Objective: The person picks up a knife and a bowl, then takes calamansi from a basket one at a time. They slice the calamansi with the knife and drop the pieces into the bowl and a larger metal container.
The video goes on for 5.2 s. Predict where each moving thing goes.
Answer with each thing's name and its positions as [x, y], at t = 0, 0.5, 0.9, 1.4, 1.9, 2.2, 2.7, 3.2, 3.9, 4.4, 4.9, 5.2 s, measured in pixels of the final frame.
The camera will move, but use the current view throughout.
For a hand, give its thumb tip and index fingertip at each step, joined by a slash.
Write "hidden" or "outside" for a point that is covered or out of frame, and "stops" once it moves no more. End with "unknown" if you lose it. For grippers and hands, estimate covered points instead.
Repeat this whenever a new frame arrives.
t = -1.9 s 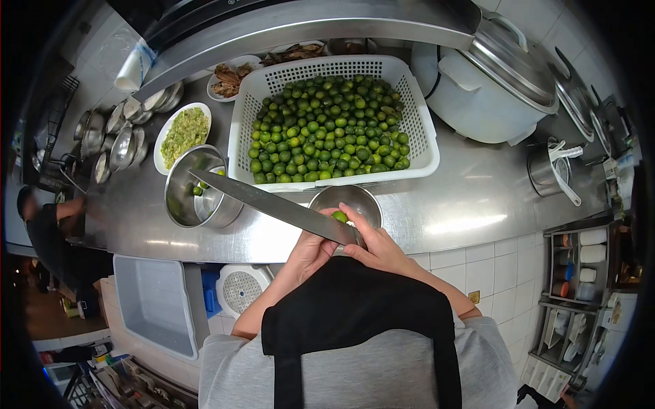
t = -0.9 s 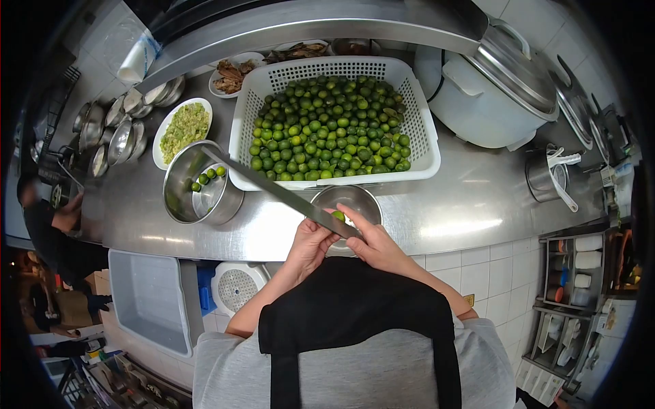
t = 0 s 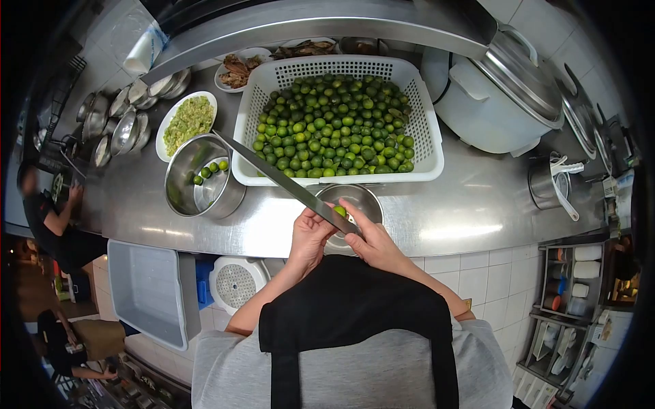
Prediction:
long kitchen knife: [305, 197] [325, 166] [300, 205] [323, 201] [317, 186] [319, 181] [330, 177] [321, 179] [270, 203] [294, 174] [319, 174] [293, 203]
green calamansi: hidden hidden hidden hidden hidden hidden hidden hidden [314, 211] [308, 217] [328, 210] [322, 227]
left hand: [334, 216]/[332, 203] [333, 213]/[332, 203] [333, 214]/[333, 204] [328, 209]/[325, 198] [223, 176]/[217, 160] [295, 132]/[296, 120] [335, 135]/[326, 120] [346, 117]/[347, 107] [308, 214]/[309, 198] [321, 208]/[320, 201] [324, 206]/[327, 199] [322, 209]/[328, 203]
right hand: [345, 230]/[345, 201] [356, 215]/[346, 204] [343, 235]/[350, 196] [362, 236]/[370, 201] [363, 224]/[351, 211] [365, 225]/[356, 199] [375, 223]/[366, 196] [367, 224]/[357, 195] [320, 236]/[318, 194] [334, 219]/[326, 195] [347, 213]/[335, 194] [338, 229]/[335, 193]

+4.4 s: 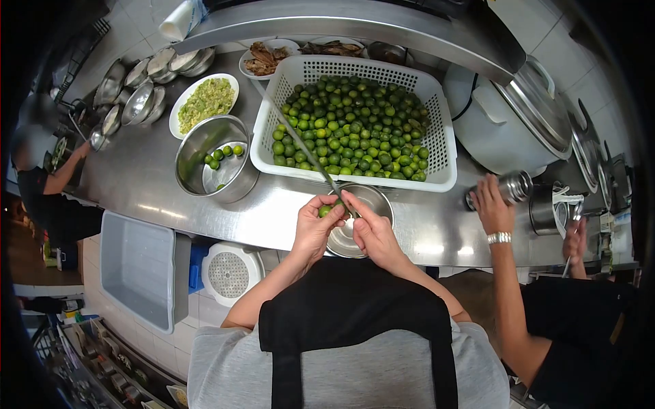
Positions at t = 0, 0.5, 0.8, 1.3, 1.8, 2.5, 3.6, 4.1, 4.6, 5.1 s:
long kitchen knife: [319, 167] [343, 170] [314, 195] [312, 193] [341, 212] [314, 181] [314, 194] [338, 166] [309, 205] [332, 189]
green calamansi: [325, 211] [345, 207] [337, 223] [346, 207] [335, 197] [208, 177] hidden hidden hidden hidden
left hand: [340, 204]/[338, 197] [342, 202]/[345, 196] [340, 205]/[345, 200] [341, 210]/[342, 199] [325, 198]/[327, 189] [231, 167]/[215, 152] [351, 213]/[347, 196] [349, 211]/[347, 201] stops
right hand: [354, 216]/[347, 191] [367, 212]/[354, 192] [356, 226]/[356, 191] [354, 229]/[355, 195] [376, 241]/[385, 206] [358, 220]/[357, 194] [357, 229]/[359, 194] [374, 211]/[354, 198] [358, 234]/[359, 196] [368, 231]/[370, 201]

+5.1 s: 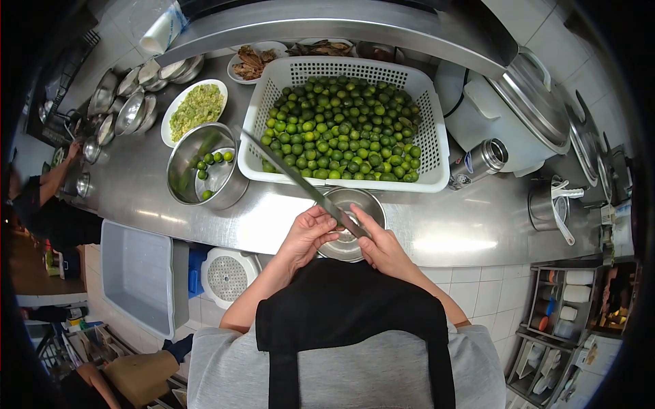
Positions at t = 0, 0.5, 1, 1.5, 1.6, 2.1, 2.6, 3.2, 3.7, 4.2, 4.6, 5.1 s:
long kitchen knife: [317, 195] [305, 214] [314, 197] [325, 199] [332, 187] [350, 175] [345, 175] [299, 194] [295, 204] [315, 173] [303, 199] [318, 194]
light green calamansi: hidden hidden hidden hidden hidden hidden [285, 118] [310, 210] [314, 214] [317, 218] stops
left hand: [333, 216]/[336, 207] [331, 212]/[333, 206] [338, 222]/[333, 202] [228, 164]/[224, 146] [256, 149]/[256, 133] [299, 129]/[294, 116] [300, 123]/[298, 117] [322, 210]/[329, 194] [330, 216]/[333, 203] [332, 213]/[335, 202] [330, 214]/[336, 208] [326, 217]/[331, 205]
right hand: [355, 237]/[357, 206] [351, 246]/[364, 202] [356, 238]/[362, 206] [364, 236]/[361, 214] [369, 232]/[365, 211] [382, 225]/[376, 205] [378, 221]/[371, 200] [345, 233]/[347, 196] [341, 240]/[348, 199] [351, 221]/[343, 201] [348, 230]/[345, 201] [356, 232]/[355, 208]

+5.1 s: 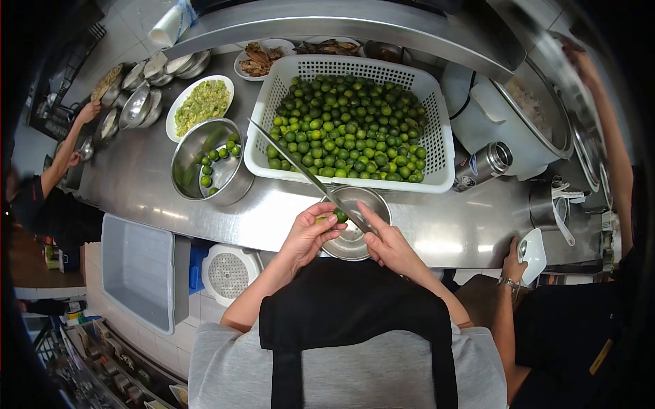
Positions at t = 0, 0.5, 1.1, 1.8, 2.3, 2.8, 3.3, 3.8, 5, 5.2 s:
long kitchen knife: [325, 191] [305, 219] [312, 189] [326, 169] [295, 196] [314, 176] [302, 202] [314, 200] [349, 206] [352, 203]
dark green calamansi: [341, 215] [338, 215] [336, 202] hidden hidden hidden hidden hidden hidden hidden
light green calamansi: [320, 220] [318, 217] [315, 213] [310, 201] [339, 205] [337, 208] [342, 211] [347, 213] hidden hidden
left hand: [332, 215]/[337, 203] [330, 212]/[333, 205] [328, 207]/[325, 192] [295, 198]/[311, 187] [334, 208]/[336, 190] [337, 212]/[334, 200] [338, 214]/[342, 207] [343, 214]/[345, 204] [216, 175]/[209, 163] [242, 163]/[238, 150]
right hand: [363, 230]/[362, 206] [351, 249]/[361, 203] [353, 226]/[362, 189] [366, 216]/[353, 191] [348, 236]/[353, 192] [353, 223]/[348, 197] [354, 233]/[353, 198] [359, 236]/[362, 201] [378, 242]/[379, 213] [378, 247]/[379, 221]

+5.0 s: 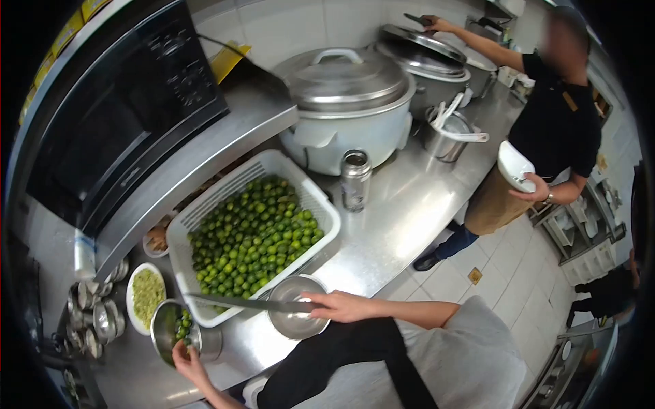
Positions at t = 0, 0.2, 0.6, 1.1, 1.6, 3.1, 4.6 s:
long kitchen knife: [274, 306] [275, 302] [286, 298] [313, 286] [299, 281] [267, 263] [246, 317]
handful of green calamansi: hidden hidden hidden hidden hidden [261, 309] [279, 317]
left hand: [190, 343]/[179, 337] [195, 326]/[186, 319] [281, 254]/[280, 239] [275, 247]/[277, 231] [276, 256]/[279, 238] [252, 299]/[260, 287] [279, 311]/[273, 301]
right hand: [312, 313]/[302, 291] [315, 315]/[305, 296] [332, 316]/[323, 290] [350, 310]/[346, 283] [338, 301]/[333, 277] [307, 294]/[296, 278] [292, 324]/[278, 291]

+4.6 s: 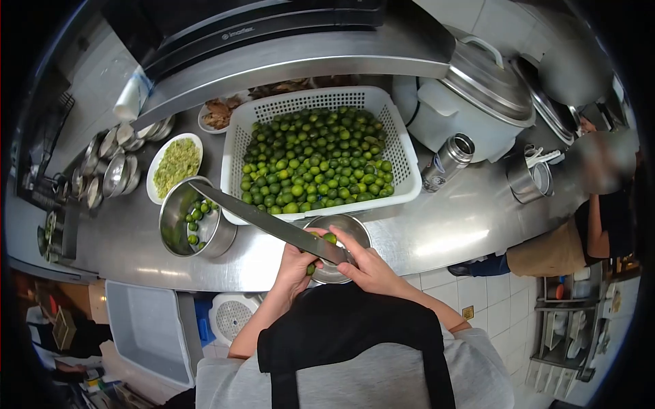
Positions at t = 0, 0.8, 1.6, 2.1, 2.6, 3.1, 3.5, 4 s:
long kitchen knife: [290, 233] [307, 244] [334, 200] [349, 206] [340, 206] [305, 244] [294, 242] [294, 239]
handful of green calamansi: [319, 248] [304, 251] [290, 245] [315, 247] [339, 248] [319, 248] [324, 253] [325, 253]
left hand: [324, 243]/[322, 230] [308, 241]/[308, 230] [303, 240]/[301, 230] [333, 255]/[338, 243] [347, 255]/[345, 242] [326, 238]/[326, 227] [326, 238]/[329, 234] [332, 244]/[332, 236]
right hand: [337, 264]/[338, 222] [352, 269]/[356, 231] [363, 242]/[356, 224] [376, 243]/[366, 226] [372, 249]/[361, 233] [348, 274]/[346, 236] [342, 273]/[343, 231] [343, 271]/[344, 230]

